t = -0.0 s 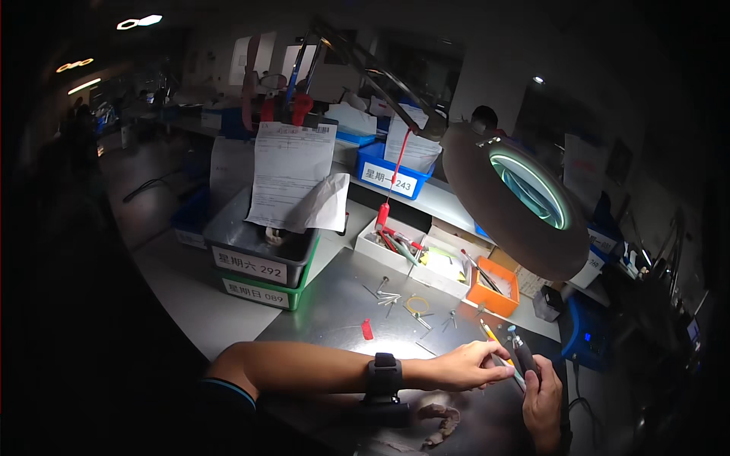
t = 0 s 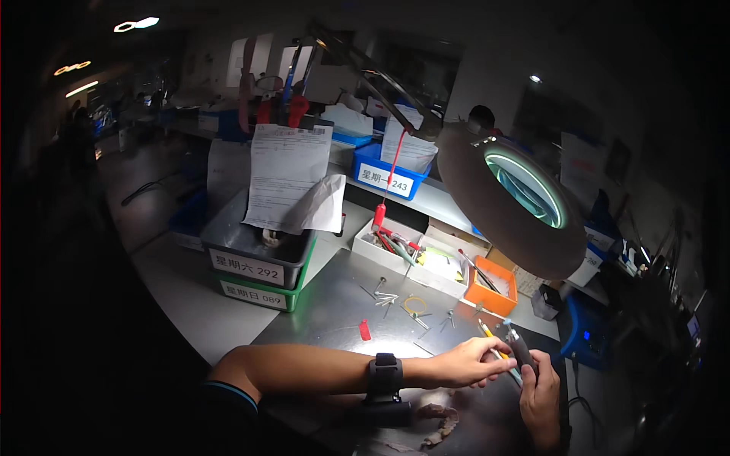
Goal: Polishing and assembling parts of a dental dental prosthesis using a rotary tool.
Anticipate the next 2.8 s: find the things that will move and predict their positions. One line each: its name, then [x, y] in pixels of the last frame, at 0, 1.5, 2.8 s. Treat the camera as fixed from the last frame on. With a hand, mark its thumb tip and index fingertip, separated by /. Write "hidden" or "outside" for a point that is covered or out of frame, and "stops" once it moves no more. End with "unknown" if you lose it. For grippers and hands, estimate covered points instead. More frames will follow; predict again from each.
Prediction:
dark gray rotary handpiece: [521, 352] [473, 366] [478, 373]
blue polishing disc bit: [506, 324] [461, 309] [453, 336]
left hand: [506, 367]/[502, 364] [464, 322]/[463, 313] [423, 402]/[436, 383]
right hand: [520, 370]/[524, 359] [459, 391]/[463, 389] [478, 394]/[489, 376]

